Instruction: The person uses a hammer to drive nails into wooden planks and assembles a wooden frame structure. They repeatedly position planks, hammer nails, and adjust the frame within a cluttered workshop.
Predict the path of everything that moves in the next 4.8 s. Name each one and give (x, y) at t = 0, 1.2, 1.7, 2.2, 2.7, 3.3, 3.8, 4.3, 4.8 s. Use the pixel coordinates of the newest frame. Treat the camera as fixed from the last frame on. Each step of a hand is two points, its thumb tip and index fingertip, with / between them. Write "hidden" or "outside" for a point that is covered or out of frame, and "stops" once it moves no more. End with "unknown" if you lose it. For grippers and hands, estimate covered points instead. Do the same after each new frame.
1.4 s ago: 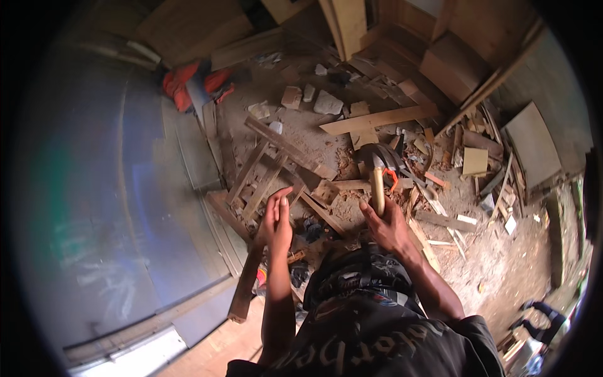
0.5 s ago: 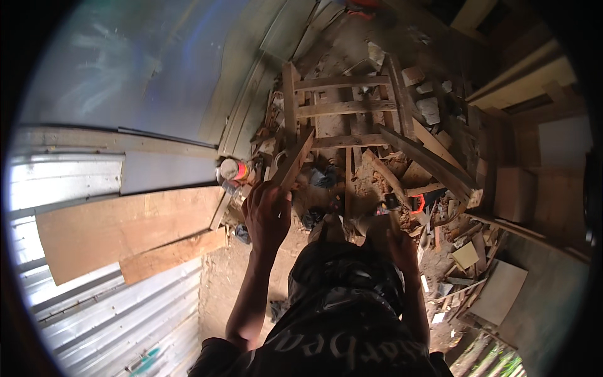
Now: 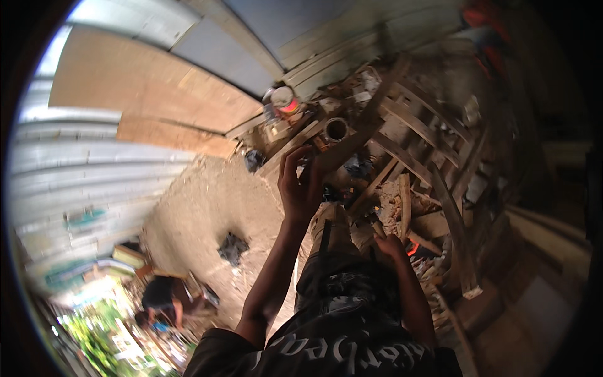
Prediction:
large claw hammer with pale handle: (378, 229) (368, 198) (300, 241) (317, 271) (311, 220) (296, 250) (273, 233) (340, 251) (361, 291)
left hand: (318, 159)/(315, 153) (329, 188)/(310, 164) (337, 184)/(322, 152) (341, 187)/(331, 153) (343, 186)/(334, 154) (341, 184)/(333, 152) (331, 186)/(325, 153) (325, 194)/(323, 177) (355, 222)/(355, 218)
right hand: (375, 234)/(387, 239) (388, 192)/(388, 203) (357, 229)/(362, 216) (346, 256)/(360, 243) (345, 228)/(352, 227) (328, 243)/(340, 227) (318, 226)/(333, 226) (335, 250)/(351, 248) (345, 275)/(342, 276)

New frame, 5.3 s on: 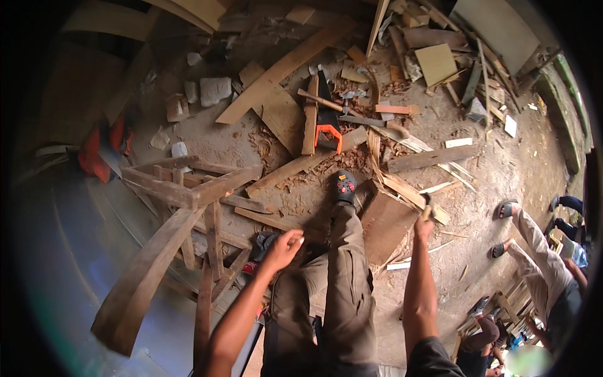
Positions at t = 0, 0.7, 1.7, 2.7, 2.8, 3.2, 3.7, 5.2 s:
large claw hammer with pale handle: (427, 210) (394, 158) hidden hidden hidden hidden hidden hidden
small hammer with long wooden handle: (326, 102) (321, 104) (305, 254) (311, 280) (306, 275) (251, 287) (225, 276) (235, 271)
wooden chair frame: (193, 221) (193, 221) (193, 221) (193, 221) (193, 221) (193, 221) (193, 221) (206, 245)
left hand: (302, 240)/(301, 233) (277, 165)/(273, 159) (286, 290)/(283, 281) (304, 325)/(304, 323) (303, 315)/(303, 314) (310, 289)/(312, 286) (235, 365)/(212, 367) (205, 347)/(196, 339)
right hand: (421, 213)/(422, 219) (323, 107)/(330, 105) (309, 255)/(314, 258) (330, 284)/(342, 282) (322, 277)/(332, 276) (270, 286)/(278, 290) (236, 266)/(245, 275) (243, 264)/(256, 264)

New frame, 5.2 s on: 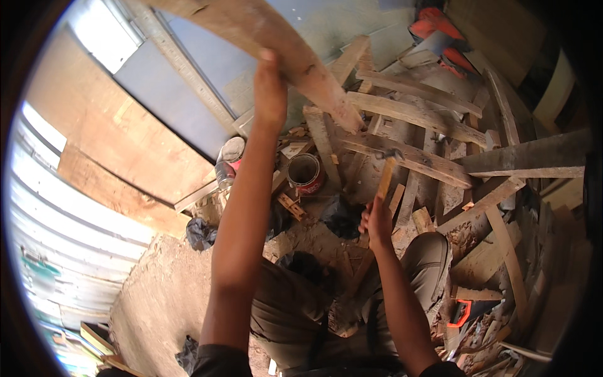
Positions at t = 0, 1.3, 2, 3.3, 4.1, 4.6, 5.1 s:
small hammer with long wooden handle: (385, 180) (351, 225) (373, 205) (408, 180) (366, 142) (371, 155) (457, 148)
left hand: (276, 52)/(281, 48) (310, 272)/(307, 270) (307, 274)/(304, 270) (280, 161)/(285, 155) (213, 11)/outside (211, 11)/outside (207, 13)/outside
right hand: (379, 192)/(370, 210) (359, 242)/(360, 254) (380, 218)/(368, 232) (398, 185)/(390, 201) (373, 154)/(349, 169) (373, 164)/(349, 177) (458, 162)/(422, 155)

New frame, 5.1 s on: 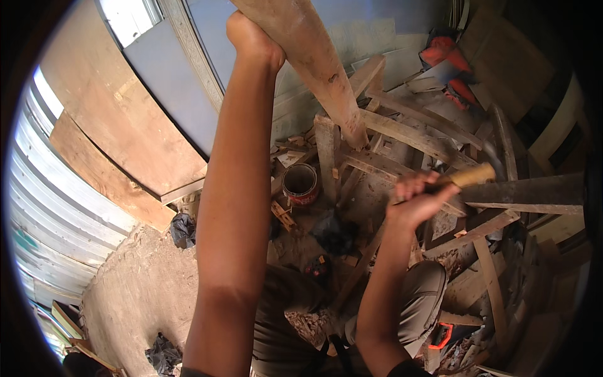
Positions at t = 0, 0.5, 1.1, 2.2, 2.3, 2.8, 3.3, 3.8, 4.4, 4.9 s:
small hammer with long wooden handle: (464, 178) (387, 162) (370, 179) (449, 209) (371, 157) (383, 174) (359, 155) (397, 193) (392, 192) (385, 173)
wooden chair frame: (410, 162) (418, 164) (419, 165) (420, 165) (421, 167) (414, 170) (424, 171) (435, 90) (412, 48) (390, 27)
left hand: outside (250, 0)/outside outside (252, 2)/outside (252, 3)/outside (232, 10)/outside (235, 11)/outside (212, 8)/(235, 5) (178, 51)/(202, 48) (179, 8)/(186, 7)
right hand: (463, 192)/(430, 181) (377, 173)/(350, 184) (372, 188)/(346, 202) (435, 202)/(402, 186) (379, 174)/(349, 187) (379, 190)/(352, 202) (358, 170)/(339, 190) (394, 204)/(372, 209) (402, 205)/(382, 209) (400, 189)/(385, 191)

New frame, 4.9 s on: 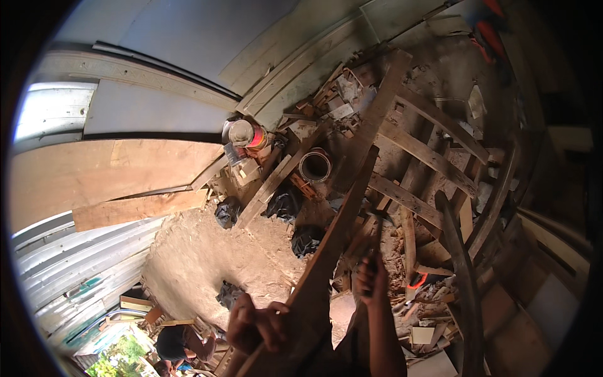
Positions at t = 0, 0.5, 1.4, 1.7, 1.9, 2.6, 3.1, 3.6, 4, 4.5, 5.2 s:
small hammer with long wooden handle: (375, 239) (391, 243) (387, 262) (395, 260) (390, 248) (422, 267) (367, 230) (361, 246) (361, 243) (354, 244) (395, 252)
wooden chair frame: (415, 184) (408, 178) (441, 187) (423, 175) (408, 174) (415, 178) (413, 181) (410, 185) (404, 180) (411, 182) (416, 187)
left hand: (237, 312)/(247, 316) (245, 313)/(255, 317) (303, 218)/(310, 210) (324, 281)/(338, 277) (329, 286)/(332, 288) (318, 273)/(324, 279) (316, 270)/(327, 264) (314, 261)/(327, 265) (315, 256)/(323, 265) (300, 247)/(314, 254) (285, 238)/(289, 252)
right hand: (381, 253)/(369, 263) (393, 252)/(378, 260) (383, 272)/(369, 280) (394, 267)/(381, 270) (392, 255)/(382, 260) (417, 266)/(408, 263) (380, 252)/(363, 263) (379, 262)/(363, 269) (370, 252)/(359, 261) (353, 256)/(338, 267) (390, 262)/(377, 264)

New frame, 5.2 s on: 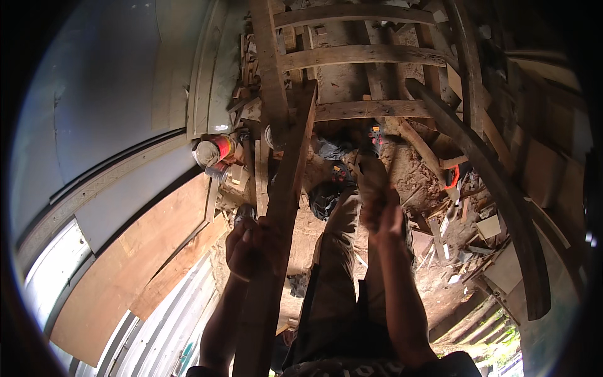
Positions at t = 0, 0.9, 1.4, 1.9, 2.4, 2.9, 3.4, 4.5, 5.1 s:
small hammer with long wooden handle: (389, 172) (420, 168) (428, 181) (400, 184) (414, 192) (416, 204) (446, 201) (395, 153) (358, 115)
wooden chair frame: (367, 92) (362, 96) (368, 92) (367, 93) (377, 91) (377, 91) (398, 101) (369, 81) (369, 81)
left hand: (239, 232)/(252, 242) (261, 222)/(279, 229) (273, 232)/(287, 236) (243, 259)/(262, 266) (193, 317)/(217, 306) (205, 334)/(209, 316) (252, 331)/(253, 325) (323, 84)/(320, 81) (315, 86)/(313, 83)
right hand: (390, 185)/(376, 195) (420, 178)/(411, 192) (438, 183)/(429, 201) (402, 190)/(398, 203) (409, 221)/(411, 215) (420, 230)/(426, 219) (448, 219)/(453, 217) (385, 184)/(383, 192) (347, 129)/(344, 140)

